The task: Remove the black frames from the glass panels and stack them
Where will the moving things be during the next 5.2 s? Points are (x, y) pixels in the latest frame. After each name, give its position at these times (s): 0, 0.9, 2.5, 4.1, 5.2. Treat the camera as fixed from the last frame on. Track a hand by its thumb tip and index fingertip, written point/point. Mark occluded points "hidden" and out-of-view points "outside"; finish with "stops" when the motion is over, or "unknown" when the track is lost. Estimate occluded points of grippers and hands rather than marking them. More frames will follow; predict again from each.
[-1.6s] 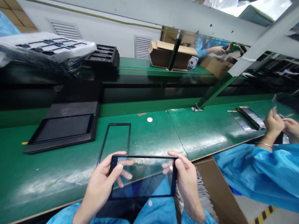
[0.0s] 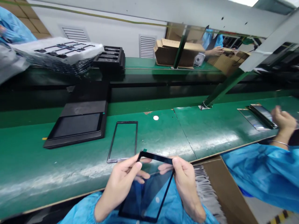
black-framed glass panel: (148, 187) (150, 174) (81, 106) stops
thin black plastic frame: (123, 142) (123, 142) (123, 142) (149, 170) (152, 171)
glass panel with yellow connector: hidden (193, 134) (193, 134) hidden (148, 174)
left hand: (143, 160)/(146, 155) (131, 157)/(128, 144) (83, 106)/(81, 103) (133, 154)/(135, 140) (134, 156)/(136, 143)
right hand: (172, 157)/(164, 161) (176, 159)/(175, 156) unknown

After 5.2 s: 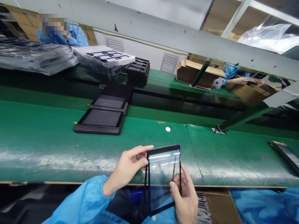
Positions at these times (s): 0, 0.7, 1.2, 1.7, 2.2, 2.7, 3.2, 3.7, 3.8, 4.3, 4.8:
thin black plastic frame: (160, 179) (160, 179) (160, 189) (159, 196) (155, 198) (157, 191) (156, 181) (158, 184) (159, 184) (159, 193) (152, 192)
glass panel with yellow connector: (164, 179) (161, 178) (161, 187) (164, 193) (160, 195) (160, 188) (161, 178) (162, 182) (161, 182) (162, 190) (156, 190)
left hand: (150, 159)/(153, 147) (149, 156)/(150, 144) (151, 165)/(154, 154) (150, 169)/(153, 160) (160, 177)/(169, 177) (153, 171)/(159, 160) (145, 160)/(143, 152) (142, 161)/(142, 151) (146, 162)/(147, 147) (159, 172)/(164, 172) (158, 168)/(159, 164)
right hand: (172, 180)/(180, 167) (169, 179)/(178, 166) (182, 172)/(184, 159) (184, 169)/(179, 168) (170, 172)/(164, 169) (177, 169)/(171, 161) (190, 169)/(183, 176) (189, 174)/(184, 170) (186, 175)/(184, 172) (180, 178)/(178, 173) (186, 170)/(176, 171)

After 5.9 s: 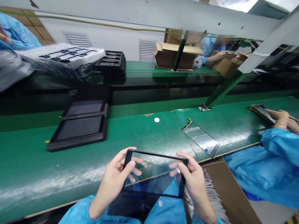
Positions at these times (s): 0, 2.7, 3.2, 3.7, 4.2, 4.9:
bunch of white foam sleeves: hidden (225, 176) (232, 174) (238, 171) (288, 218) (150, 135)
left hand: (134, 159)/(133, 149) (170, 144)/(178, 135) unknown

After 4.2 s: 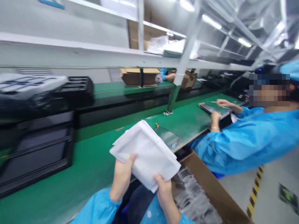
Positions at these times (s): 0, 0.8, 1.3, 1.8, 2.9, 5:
bunch of white foam sleeves: (145, 154) (81, 137) (67, 135) (76, 131) (88, 133) (57, 109)
left hand: (135, 151)/(129, 143) (104, 143)/(96, 129) (88, 147)/(88, 147) (91, 149)/(88, 150) (94, 144)/(92, 146) (57, 101)/(45, 108)
right hand: (159, 172)/(166, 160) (122, 145)/(127, 128) (125, 126)/(123, 129) (131, 120)/(128, 123) (133, 125)/(130, 125) (109, 141)/(115, 119)

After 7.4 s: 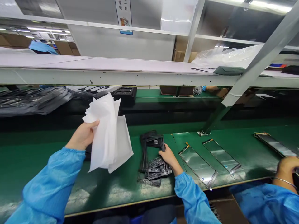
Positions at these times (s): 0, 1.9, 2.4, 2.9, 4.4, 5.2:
bunch of white foam sleeves: (107, 134) hidden (18, 180) stops
stack of black plastic frames: (153, 157) (139, 158) (155, 158) (147, 154) (155, 159) (137, 153)
right hand: (157, 146)/(159, 144) (142, 139)/(144, 135) (158, 145)/(164, 138) (151, 145)/(153, 143) (151, 179)/(157, 169) unknown

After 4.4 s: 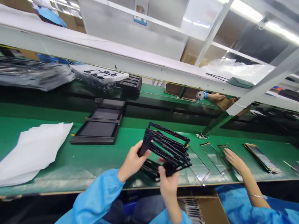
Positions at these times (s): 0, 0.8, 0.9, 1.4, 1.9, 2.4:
stack of black plastic frames: (164, 151) (149, 143) (149, 143) (149, 161) (145, 153) (144, 155)
left hand: (150, 152)/(151, 144) (144, 144)/(135, 127) (144, 144)/(133, 125) (142, 157)/(144, 145) (134, 161)/(142, 160) (120, 156)/(129, 137)

